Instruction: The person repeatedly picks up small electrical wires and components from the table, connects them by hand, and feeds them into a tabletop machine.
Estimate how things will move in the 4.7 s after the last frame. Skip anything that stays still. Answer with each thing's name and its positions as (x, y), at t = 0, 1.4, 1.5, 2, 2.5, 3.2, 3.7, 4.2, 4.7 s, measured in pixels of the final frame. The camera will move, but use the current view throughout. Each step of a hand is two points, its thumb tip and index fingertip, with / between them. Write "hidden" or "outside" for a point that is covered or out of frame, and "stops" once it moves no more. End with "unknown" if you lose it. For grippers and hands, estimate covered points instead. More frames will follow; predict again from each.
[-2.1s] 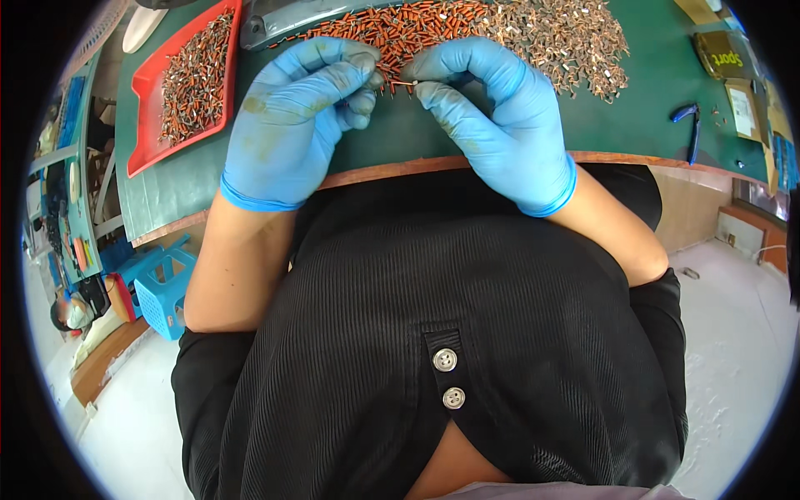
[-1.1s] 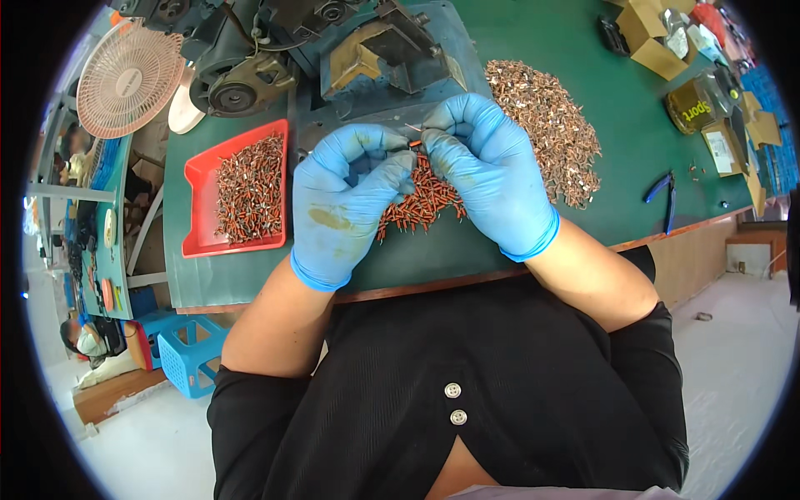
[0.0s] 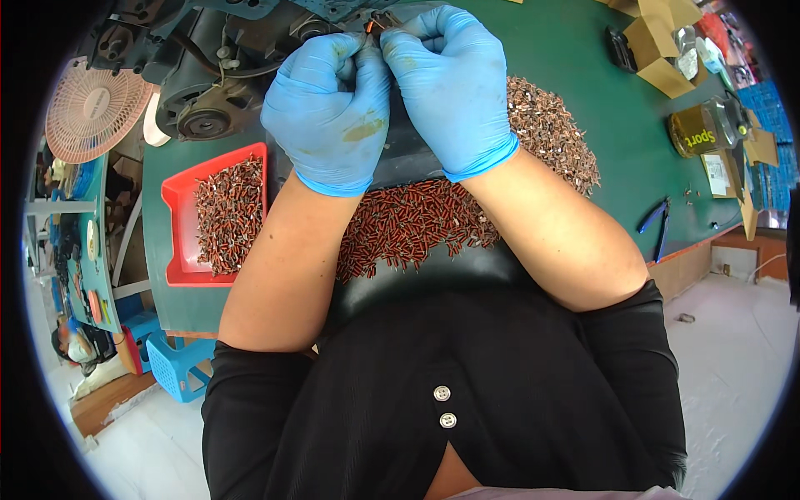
short wire with metal terminal: hidden hidden hidden hidden hidden (526, 232) (523, 218) (507, 228) (512, 232)
left hand: (365, 47)/(358, 49) (370, 49)/(366, 45) (370, 50)/(366, 47) (347, 119)/(331, 111) (372, 259)/(372, 250) (518, 242)/(515, 225) (509, 230)/(513, 217) (501, 230)/(503, 221) (497, 228)/(503, 221)
right hand: (392, 23)/(406, 25) (397, 32)/(407, 39) (396, 33)/(406, 41) (517, 143)/(519, 138) (539, 227)/(541, 218) (532, 239)/(527, 231) (531, 229)/(530, 213) (518, 230)/(517, 221) (516, 238)/(524, 221)

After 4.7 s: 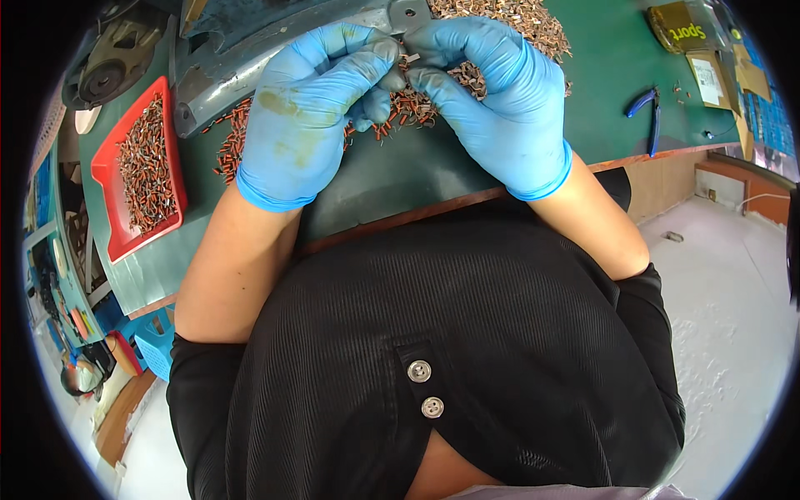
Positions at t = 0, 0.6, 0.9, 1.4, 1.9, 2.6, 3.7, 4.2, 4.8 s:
short wire with metal terminal: (409, 59) (386, 95) (375, 114) (357, 148) (283, 131) outside hidden hidden hidden
orange coil component: hidden hidden hidden hidden (303, 133) (224, 11) hidden hidden hidden
left hand: (380, 55)/(393, 49) (337, 62)/(350, 55) (284, 173)/(281, 163) (302, 183)/(304, 176) (291, 149)/(297, 128) (207, 40)/(194, 24) outside (131, 64)/(122, 65) (310, 126)/(305, 98)
right hand: (420, 69)/(420, 32) (403, 88)/(411, 82) (375, 142)/(381, 141) (375, 143)/(376, 141) (307, 136)/(310, 114) outside unknown

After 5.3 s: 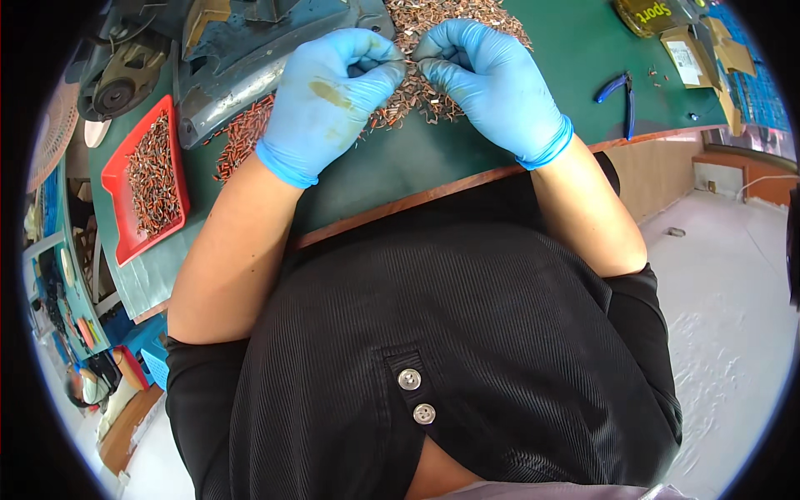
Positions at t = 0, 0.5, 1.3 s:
short wire with metal terminal: (410, 61) (404, 51) (384, 75)
left hand: (400, 76)/(395, 60) (389, 69)/(396, 59) (367, 78)/(373, 75)
right hand: (428, 66)/(421, 53) (412, 60)/(408, 42) (398, 84)/(399, 69)

